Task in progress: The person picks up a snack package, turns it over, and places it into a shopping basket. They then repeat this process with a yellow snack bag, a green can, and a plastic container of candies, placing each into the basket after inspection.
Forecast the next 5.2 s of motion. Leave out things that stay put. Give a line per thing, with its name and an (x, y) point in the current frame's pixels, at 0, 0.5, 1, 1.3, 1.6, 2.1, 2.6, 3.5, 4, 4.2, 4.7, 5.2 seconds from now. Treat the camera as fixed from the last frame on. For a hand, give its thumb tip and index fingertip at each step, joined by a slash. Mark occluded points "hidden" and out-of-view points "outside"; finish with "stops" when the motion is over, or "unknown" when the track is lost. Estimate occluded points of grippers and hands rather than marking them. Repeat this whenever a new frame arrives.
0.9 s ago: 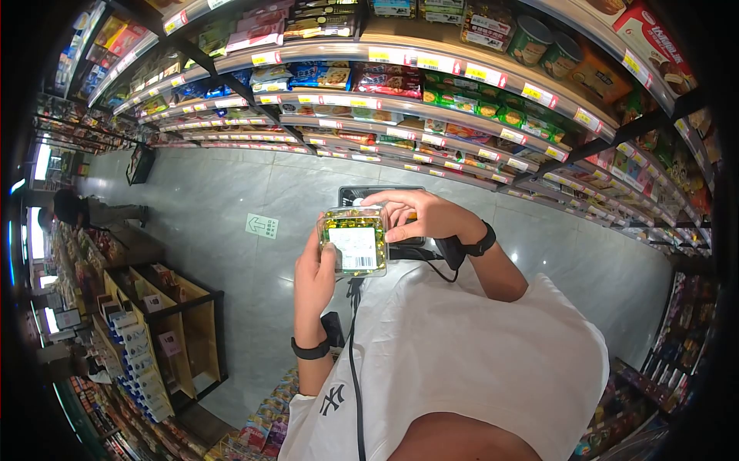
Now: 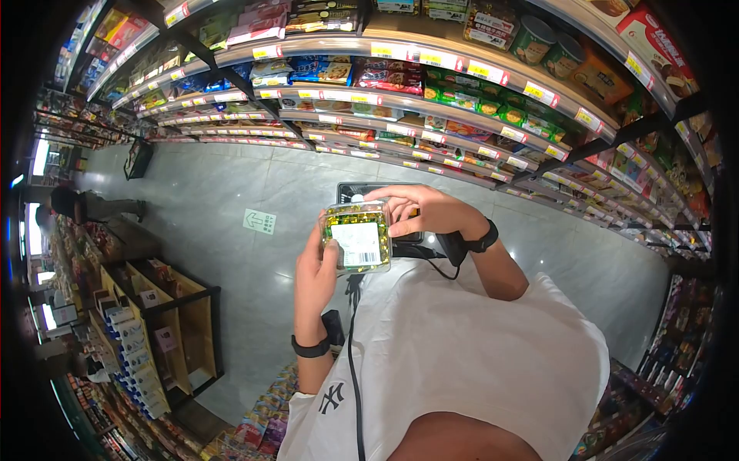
clear plastic container of gold and green candies: (356, 236) (358, 234) (358, 234) (357, 234) (358, 234) (360, 234) (378, 250) (371, 211) (393, 202) (389, 217) (375, 220) (374, 222)
left hand: (331, 242)/(324, 214) (333, 243)/(312, 212) (337, 243)/(312, 211) (339, 242)/(310, 212) (339, 243)/(309, 212) (346, 247)/(309, 210) (390, 292)/(351, 209) (350, 250)/(338, 220) (345, 264)/(344, 258) (347, 277)/(344, 271) (344, 279)/(341, 279) (292, 268)/(292, 256)
right hand: (391, 234)/(367, 202) (390, 227)/(371, 195) (392, 221)/(374, 192) (393, 221)/(375, 191) (393, 221)/(374, 191) (394, 233)/(373, 189) (394, 245)/(365, 204) (388, 210)/(376, 172) (398, 199)/(407, 192) (388, 216)/(394, 211) (373, 223)/(385, 216) (411, 214)/(414, 217)

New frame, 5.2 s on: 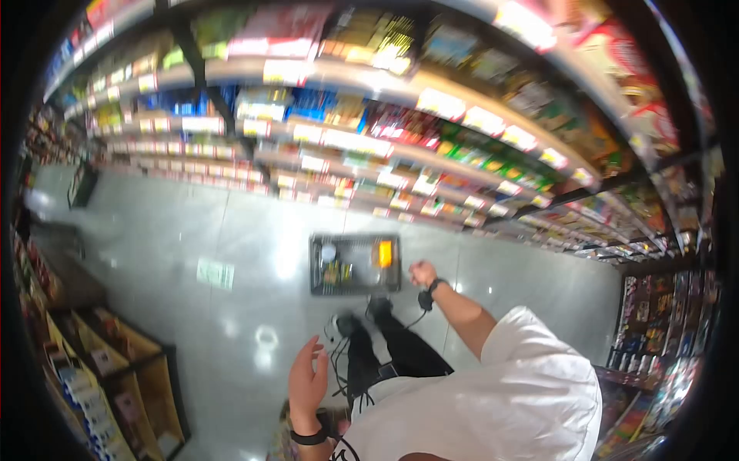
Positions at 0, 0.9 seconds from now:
left hand: (324, 355)/(316, 339) (549, 244)/(547, 214)
right hand: (407, 269)/(408, 272) (521, 336)/(516, 336)

